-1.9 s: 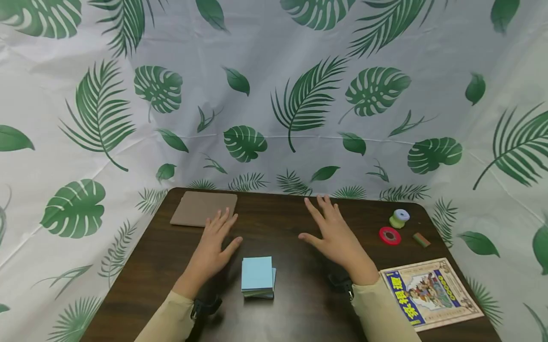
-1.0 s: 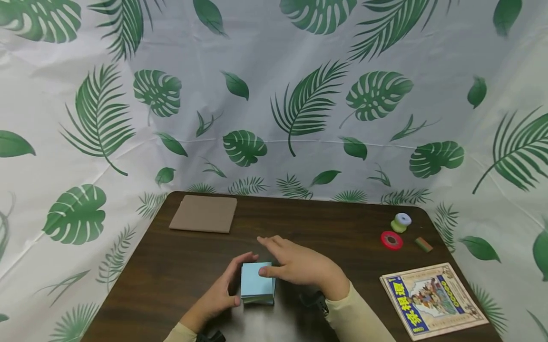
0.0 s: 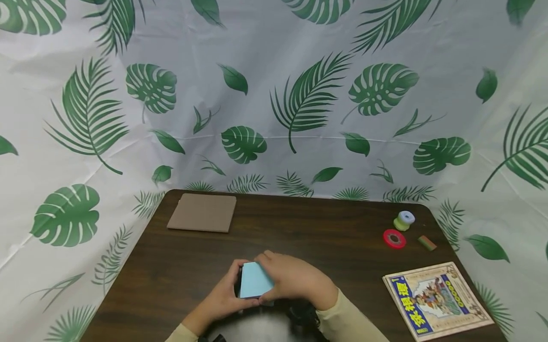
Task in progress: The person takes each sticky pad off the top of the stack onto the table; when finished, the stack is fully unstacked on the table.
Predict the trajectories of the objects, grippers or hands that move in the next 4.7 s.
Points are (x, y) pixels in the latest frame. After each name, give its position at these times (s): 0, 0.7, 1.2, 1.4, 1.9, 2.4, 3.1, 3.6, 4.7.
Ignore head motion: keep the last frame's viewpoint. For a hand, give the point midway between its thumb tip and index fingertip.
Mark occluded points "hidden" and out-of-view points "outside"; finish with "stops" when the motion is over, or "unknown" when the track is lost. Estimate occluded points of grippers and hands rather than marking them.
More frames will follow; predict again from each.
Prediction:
blue sticky pad: (255, 279) (260, 262) (262, 240) (267, 230) (275, 219) (267, 224) (261, 227) stops
right hand: (260, 283) (261, 264) (272, 234) (279, 230) (285, 224) (276, 230) (271, 237) (273, 236) (257, 278)

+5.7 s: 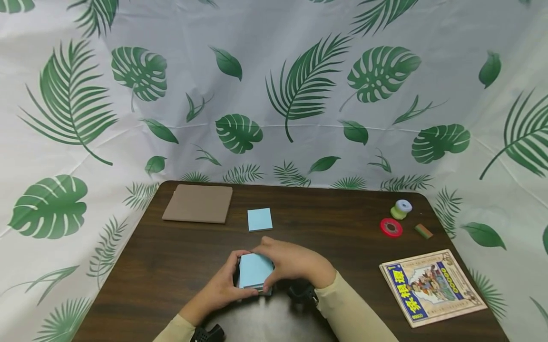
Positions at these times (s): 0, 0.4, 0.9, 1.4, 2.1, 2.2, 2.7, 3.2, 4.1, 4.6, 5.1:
blue sticky pad: (255, 270) (261, 263) (261, 246) (265, 225) (287, 211) (288, 211) (284, 214) stops
right hand: (258, 274) (264, 266) (262, 244) (270, 221) (292, 211) (293, 211) (290, 214) (288, 215) (280, 217) (260, 236) (255, 272)

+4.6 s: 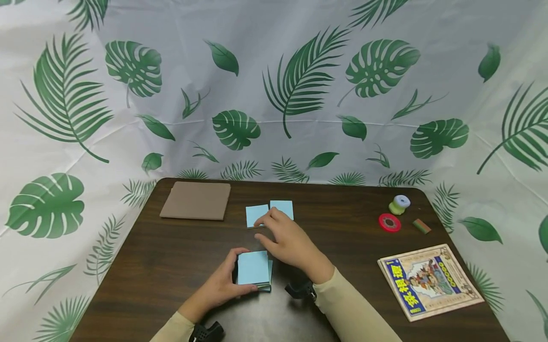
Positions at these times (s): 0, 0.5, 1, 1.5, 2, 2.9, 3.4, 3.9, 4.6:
blue sticky pad: (253, 268) (253, 268) (253, 267) (258, 261) (258, 244) (288, 209) (308, 202) (306, 207) (305, 210)
right hand: (258, 233) (254, 269) (258, 271) (261, 259) (263, 240) (292, 206) (315, 199) (313, 206) (310, 210)

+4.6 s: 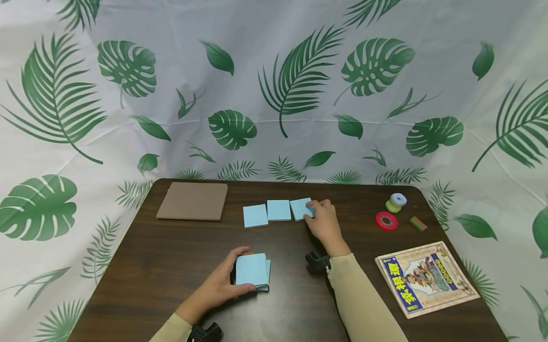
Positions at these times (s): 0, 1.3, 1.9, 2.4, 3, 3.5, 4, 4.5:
blue sticky pad: (251, 269) (250, 270) (251, 269) (252, 268) (262, 250) (291, 219) (329, 205) (323, 209)
right hand: (308, 209) (256, 258) (255, 265) (259, 264) (267, 243) (298, 217) (332, 204) (328, 208)

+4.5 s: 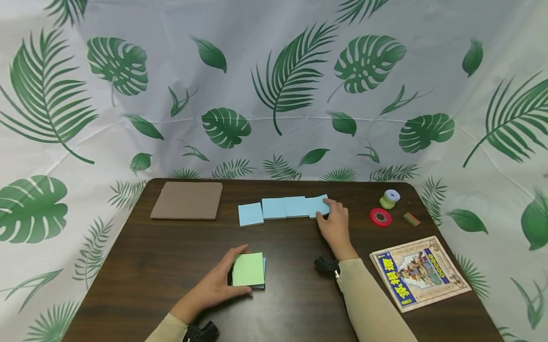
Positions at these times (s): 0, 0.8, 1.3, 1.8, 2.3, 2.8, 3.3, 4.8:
green sticky pad: (248, 269) (248, 269) (248, 269) (248, 269) (248, 269) (250, 267) (251, 265) (271, 233)
right hand: (323, 206) (320, 207) (310, 206) (277, 227) (258, 254) (255, 267) (258, 267) (275, 228)

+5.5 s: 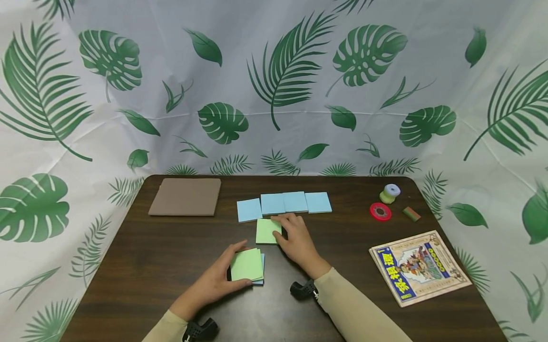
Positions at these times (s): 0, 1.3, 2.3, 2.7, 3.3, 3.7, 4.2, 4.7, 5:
green sticky pad: (247, 264) (247, 264) (247, 263) (249, 263) (266, 249) (279, 231) (298, 224) stops
right hand: (275, 224) (259, 247) (251, 265) (255, 262) (275, 242) (287, 229) (303, 221) (297, 228) (295, 226)

